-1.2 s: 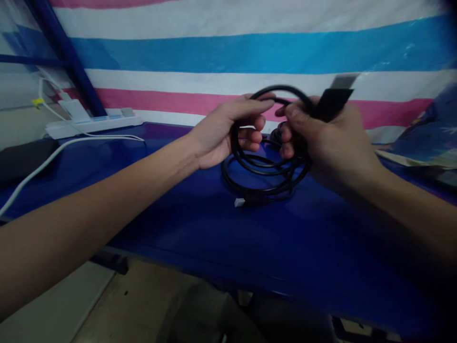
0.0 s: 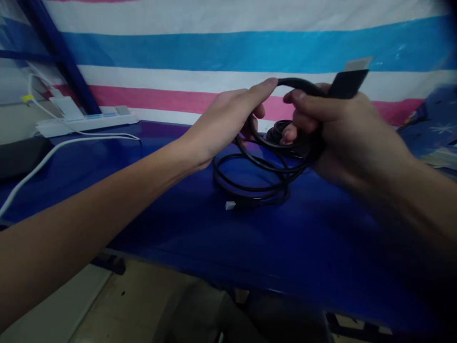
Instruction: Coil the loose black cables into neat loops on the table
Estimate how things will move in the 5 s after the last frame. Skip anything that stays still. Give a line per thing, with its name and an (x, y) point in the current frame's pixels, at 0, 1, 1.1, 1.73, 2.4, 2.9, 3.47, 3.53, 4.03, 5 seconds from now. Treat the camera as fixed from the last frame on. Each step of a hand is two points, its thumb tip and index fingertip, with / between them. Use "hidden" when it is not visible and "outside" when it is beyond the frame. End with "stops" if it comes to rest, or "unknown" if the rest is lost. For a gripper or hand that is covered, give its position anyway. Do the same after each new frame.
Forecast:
black HDMI cable: (270, 148) (283, 126) (274, 140) (269, 158) (337, 84) (278, 146) (277, 163) (279, 164) (336, 81) (278, 144)
right hand: (289, 100)/(290, 99) (304, 97)/(307, 96) (281, 114)/(281, 108) (275, 128)/(278, 140) (356, 75)/(381, 59) unknown

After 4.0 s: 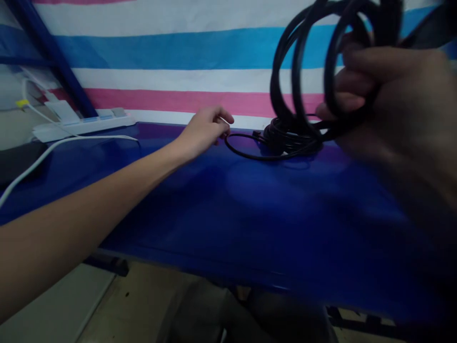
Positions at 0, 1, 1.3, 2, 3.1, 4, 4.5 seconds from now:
black HDMI cable: (328, 74) (273, 140) (267, 143) (254, 148) (284, 133) (268, 141) (261, 140)
left hand: (236, 119)/(236, 119) (284, 101)/(284, 86) (272, 115)/(281, 137) (253, 135)/(247, 129) (310, 172)/(257, 173) (275, 142)/(245, 149) (261, 133)/(236, 142)
right hand: (332, 73)/(354, 59) (281, 117)/(281, 124) unknown

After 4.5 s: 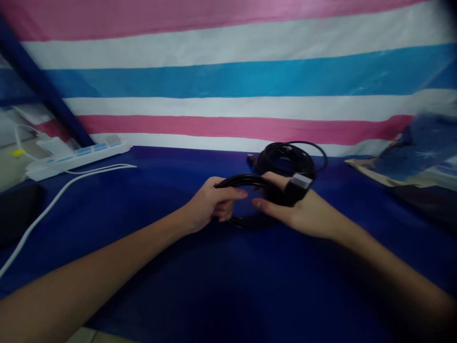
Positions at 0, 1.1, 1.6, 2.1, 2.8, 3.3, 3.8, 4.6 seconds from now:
black HDMI cable: (250, 198) (272, 204) (265, 202) (259, 204) (252, 210) (258, 210) (256, 209) (257, 205)
left hand: (249, 196)/(226, 205) (281, 172)/(258, 212) (269, 177)/(258, 192) (275, 182)/(261, 195) (264, 177)/(248, 187) (275, 197)/(266, 194) (267, 194)/(245, 195) (267, 191)/(256, 192)
right hand: (256, 203)/(256, 197) (286, 194)/(269, 189) (274, 182)/(265, 158) (260, 205)/(261, 191) (249, 210)/(250, 203) (262, 204)/(261, 204) (269, 208)/(261, 202) (258, 198)/(248, 173)

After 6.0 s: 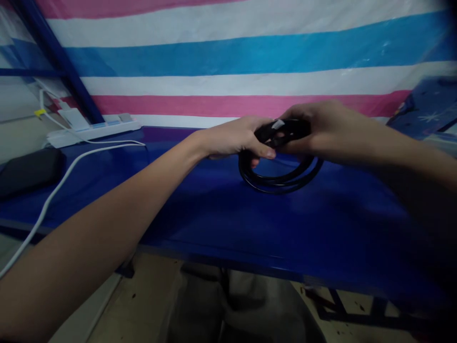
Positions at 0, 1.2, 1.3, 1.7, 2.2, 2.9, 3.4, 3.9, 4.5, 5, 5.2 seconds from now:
black HDMI cable: (280, 158) (275, 144) (279, 146) (281, 154) (288, 132) (274, 135) (272, 146) (261, 122) (246, 118) (261, 135) (263, 149)
left hand: (278, 156)/(283, 144) (280, 135)/(270, 136) (281, 139)/(271, 141) (283, 140)/(281, 153) (282, 108)/(278, 124) (267, 134)/(266, 123) (257, 154)/(257, 152) (251, 103)/(248, 110) (230, 104)/(229, 107) (256, 120)/(253, 123) (268, 132)/(256, 136)
right hand: (276, 148)/(273, 135) (273, 120)/(273, 127) (272, 122)/(272, 128) (272, 127)/(280, 137) (288, 103)/(298, 112) (275, 118)/(284, 112) (270, 138)/(277, 140) (262, 137)/(265, 138) (263, 133)/(269, 151) (282, 117)/(273, 123) (268, 127)/(273, 143)

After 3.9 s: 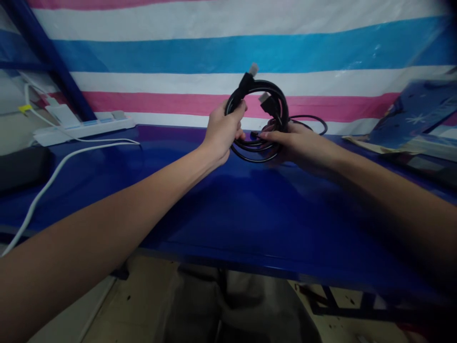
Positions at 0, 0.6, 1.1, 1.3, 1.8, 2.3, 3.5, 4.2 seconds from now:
black HDMI cable: (257, 121) (242, 118) (257, 135) (259, 149) (265, 141) (270, 139) (269, 138) (269, 142)
left hand: (247, 102)/(245, 109) (226, 103)/(225, 106) (252, 119)/(249, 122) (265, 132)/(252, 136) (277, 111)/(272, 130) (272, 119)/(262, 129) (265, 130)/(245, 133) (281, 142)/(255, 143)
right hand: (258, 137)/(262, 138) (259, 133)/(266, 150) (278, 117)/(269, 123) (264, 127)/(269, 143) (273, 127)/(278, 134) (277, 129)/(288, 126) (270, 131)/(298, 136) (277, 126)/(278, 134)

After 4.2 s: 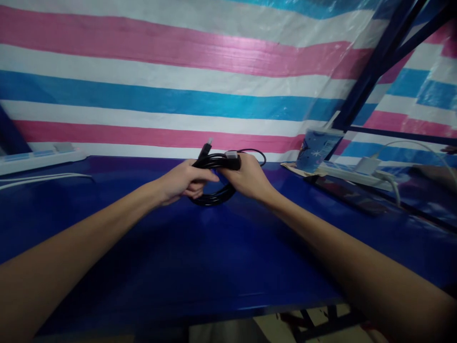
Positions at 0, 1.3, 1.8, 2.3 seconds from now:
black HDMI cable: (213, 178) (240, 163) stops
left hand: (220, 179)/(198, 182) (235, 162)/(236, 158) unknown
right hand: (219, 164)/(222, 170) (245, 161)/(249, 155) (253, 156)/(254, 147) (253, 159)/(256, 150)

